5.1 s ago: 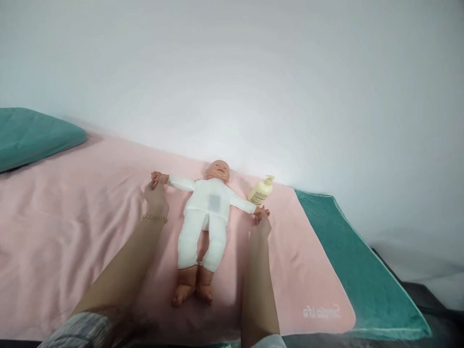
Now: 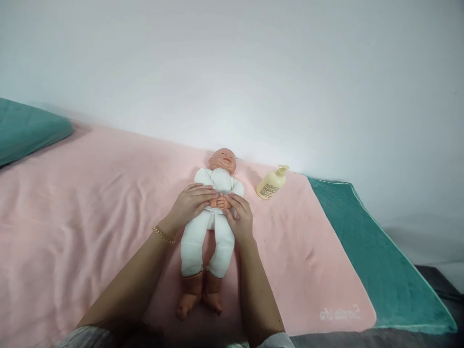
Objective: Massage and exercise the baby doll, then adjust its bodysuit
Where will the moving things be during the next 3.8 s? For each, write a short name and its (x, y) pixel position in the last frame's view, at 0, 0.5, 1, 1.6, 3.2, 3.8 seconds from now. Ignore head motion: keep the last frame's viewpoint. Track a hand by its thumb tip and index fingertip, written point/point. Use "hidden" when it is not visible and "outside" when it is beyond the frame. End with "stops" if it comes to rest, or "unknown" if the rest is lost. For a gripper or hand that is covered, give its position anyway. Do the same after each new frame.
left hand: (210, 198)/(219, 195) (167, 173)/(166, 167) (155, 177)/(158, 175) (209, 195)/(213, 189) unknown
right hand: (227, 206)/(225, 195) (263, 197)/(269, 191) (273, 200)/(273, 198) (222, 207)/(223, 196) (272, 202)/(273, 199) (230, 203)/(232, 190)

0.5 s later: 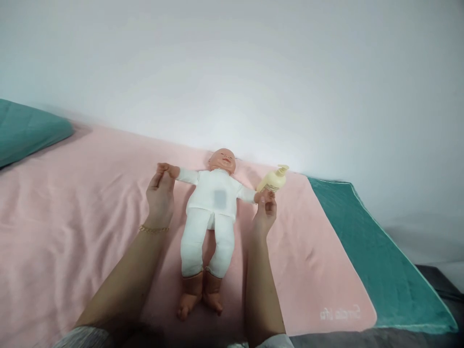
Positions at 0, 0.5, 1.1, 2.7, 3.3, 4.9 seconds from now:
left hand: (167, 173)/(166, 168) (155, 177)/(159, 176) (209, 195)/(213, 189) unknown
right hand: (263, 197)/(269, 191) (274, 200)/(273, 198) (222, 207)/(223, 196) (272, 202)/(273, 199) (231, 203)/(232, 190) (274, 200)/(272, 199)

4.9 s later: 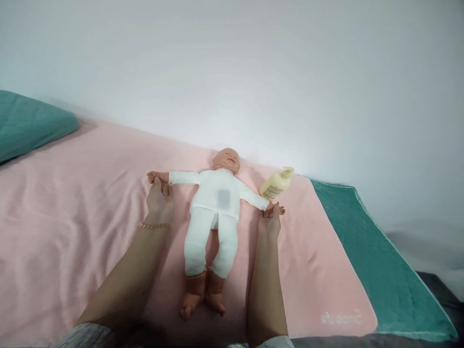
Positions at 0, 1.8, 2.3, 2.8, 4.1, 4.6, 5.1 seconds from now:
left hand: (158, 176)/(162, 179) (162, 174)/(171, 182) (168, 172)/(167, 170) (215, 195)/(220, 193) (190, 177)/(188, 170) (159, 176)/(165, 174) (179, 171)/(180, 166)
right hand: (278, 202)/(275, 200) (278, 204)/(271, 198) (277, 201)/(277, 196) (232, 206)/(235, 193) (264, 200)/(269, 192) (276, 207)/(276, 203) (266, 200)/(271, 191)

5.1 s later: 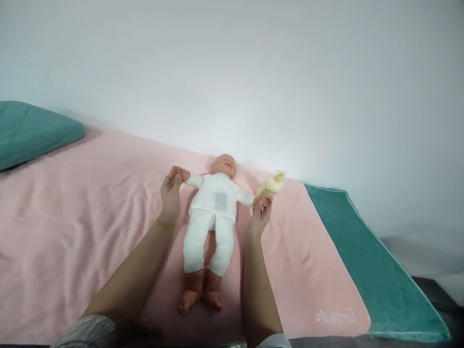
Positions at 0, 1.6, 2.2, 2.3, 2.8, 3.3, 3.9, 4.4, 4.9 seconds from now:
left hand: (180, 175)/(181, 171) (204, 160)/(200, 162) (195, 174)/(181, 160) (192, 179)/(178, 164) (184, 208)/(178, 190) (191, 189)/(175, 170) (203, 158)/(197, 157) (204, 161)/(204, 169) (201, 166)/(192, 157)
right hand: (261, 202)/(266, 193) (239, 169)/(242, 168) (248, 192)/(257, 183) (248, 197)/(257, 187) (240, 225)/(249, 210) (253, 206)/(257, 198) (251, 169)/(247, 170) (247, 171)/(242, 173) (249, 175)/(253, 170)

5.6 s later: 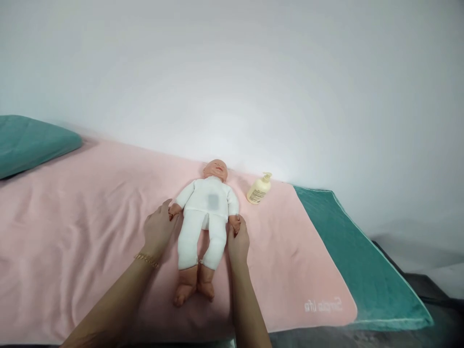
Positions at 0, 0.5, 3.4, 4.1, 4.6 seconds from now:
left hand: (176, 210)/(170, 201) (178, 198)/(166, 189) (175, 199)/(169, 187) (188, 162)/(190, 168) (198, 166)/(196, 176)
right hand: (233, 223)/(236, 214) (241, 214)/(247, 206) (236, 214)/(244, 203) (238, 169)/(236, 169) unknown

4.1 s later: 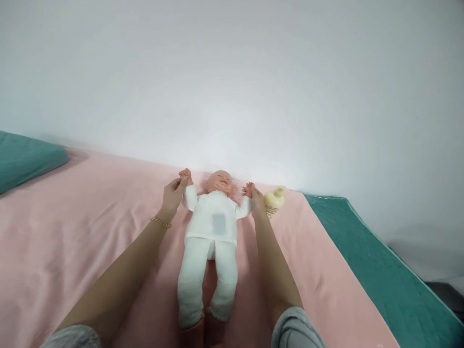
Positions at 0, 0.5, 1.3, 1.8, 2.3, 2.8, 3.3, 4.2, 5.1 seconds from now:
left hand: (188, 177)/(190, 182) (200, 179)/(197, 190) (186, 201)/(177, 185) (177, 240)/(168, 216) (151, 209)/(148, 206) (148, 204)/(151, 203) (151, 209)/(152, 205) (149, 205)/(150, 206) (152, 209)/(149, 204)

